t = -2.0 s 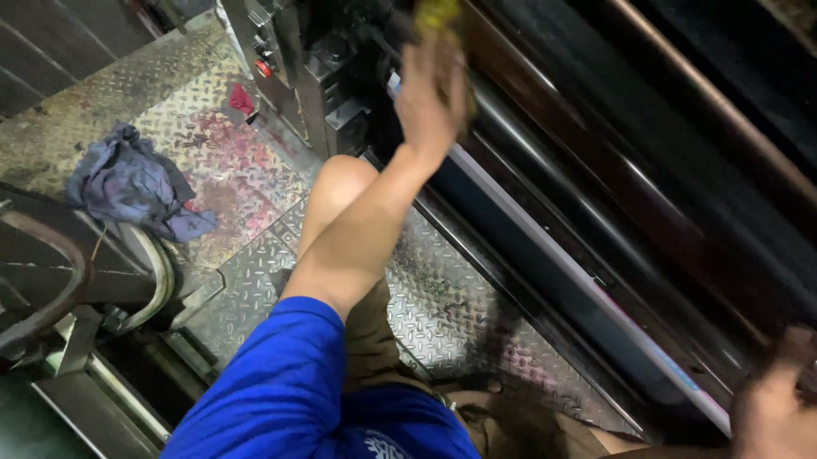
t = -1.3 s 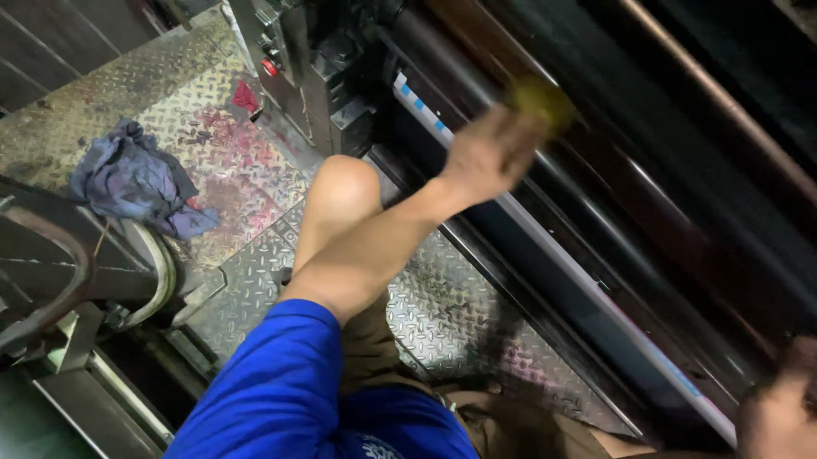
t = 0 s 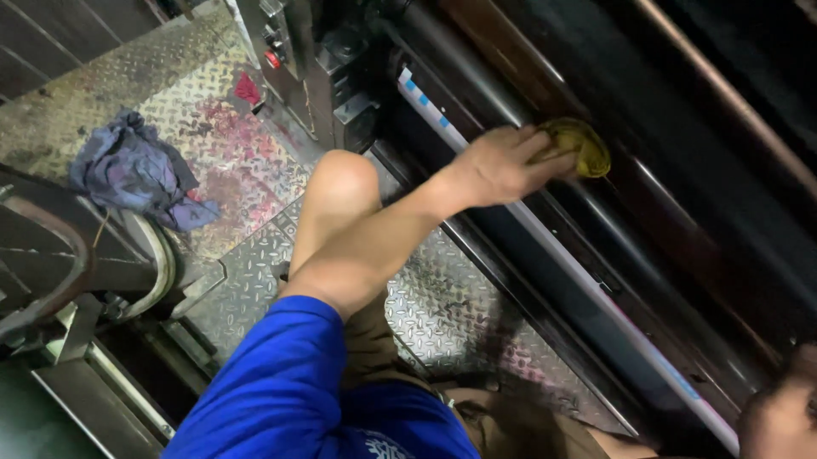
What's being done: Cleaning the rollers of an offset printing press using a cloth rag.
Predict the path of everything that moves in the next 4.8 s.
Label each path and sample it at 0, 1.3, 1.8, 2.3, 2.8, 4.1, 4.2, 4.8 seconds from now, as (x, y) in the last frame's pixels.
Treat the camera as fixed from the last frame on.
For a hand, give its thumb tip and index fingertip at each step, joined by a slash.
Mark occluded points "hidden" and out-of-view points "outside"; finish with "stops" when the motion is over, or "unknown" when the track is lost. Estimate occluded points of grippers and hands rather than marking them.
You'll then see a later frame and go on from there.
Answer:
yellow cloth rag: (573, 149) (545, 87) (572, 129) (559, 109) (454, 43) (464, 13) (538, 89) (490, 33)
left hand: (552, 155)/(563, 142) (530, 103)/(543, 86) (560, 139)/(572, 120) (551, 127)/(555, 104) (457, 47)/(441, 6) (475, 68)/(476, 24) (522, 122)/(542, 96) (489, 87)/(497, 45)
right hand: (811, 357)/(775, 372) (813, 346)/(811, 362) (807, 345)/(794, 352) (815, 341)/(799, 343) (807, 339)/(805, 348) (804, 344)/(785, 350) (806, 353)/(776, 346) (795, 320)/(778, 339)

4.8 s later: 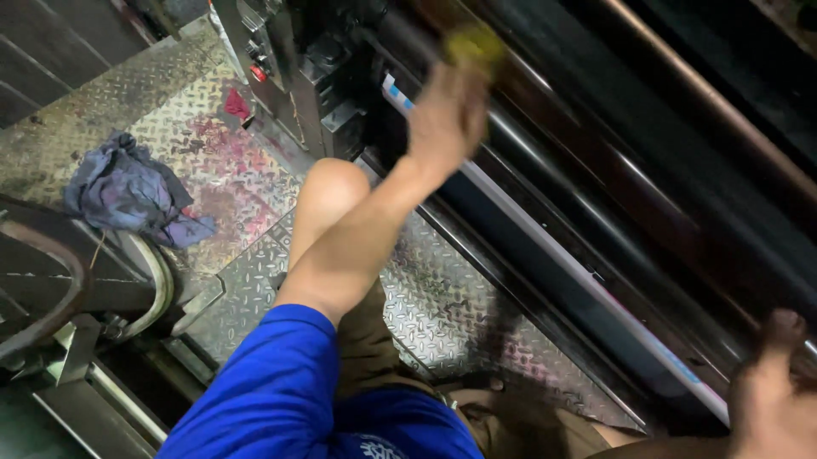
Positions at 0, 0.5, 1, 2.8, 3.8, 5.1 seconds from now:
yellow cloth rag: (472, 54) (436, 51) (479, 64) (480, 57) (539, 106) (499, 46)
left hand: (475, 104)/(479, 64) (435, 50)/(416, 10) (475, 98)/(478, 65) (477, 96)/(474, 61) (519, 131)/(534, 100) (495, 93)/(496, 47)
right hand: (798, 318)/(783, 339) (813, 326)/(812, 336) (810, 334)/(803, 345) (806, 335)/(796, 345) (815, 354)/(788, 331) (815, 340)/(795, 343)

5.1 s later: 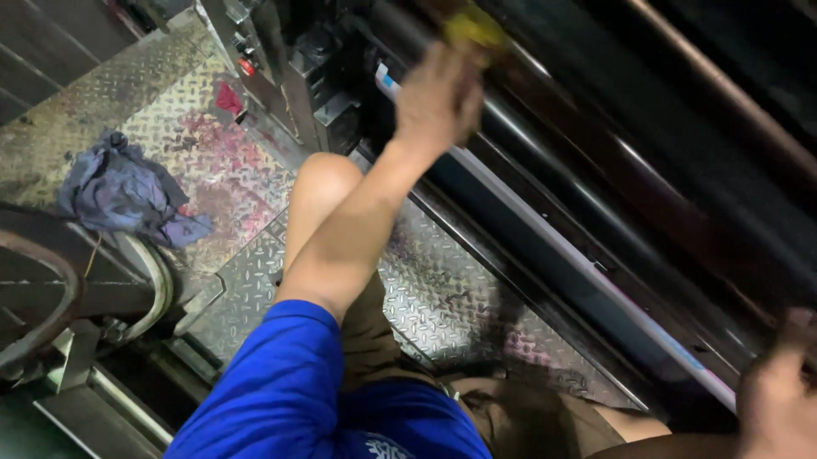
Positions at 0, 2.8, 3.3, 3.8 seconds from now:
yellow cloth rag: (471, 38) (442, 80) (419, 85) (411, 88)
left hand: (471, 86)/(467, 40) (440, 48)/(428, 51) (409, 52)/(393, 54) (419, 99)/(414, 77)

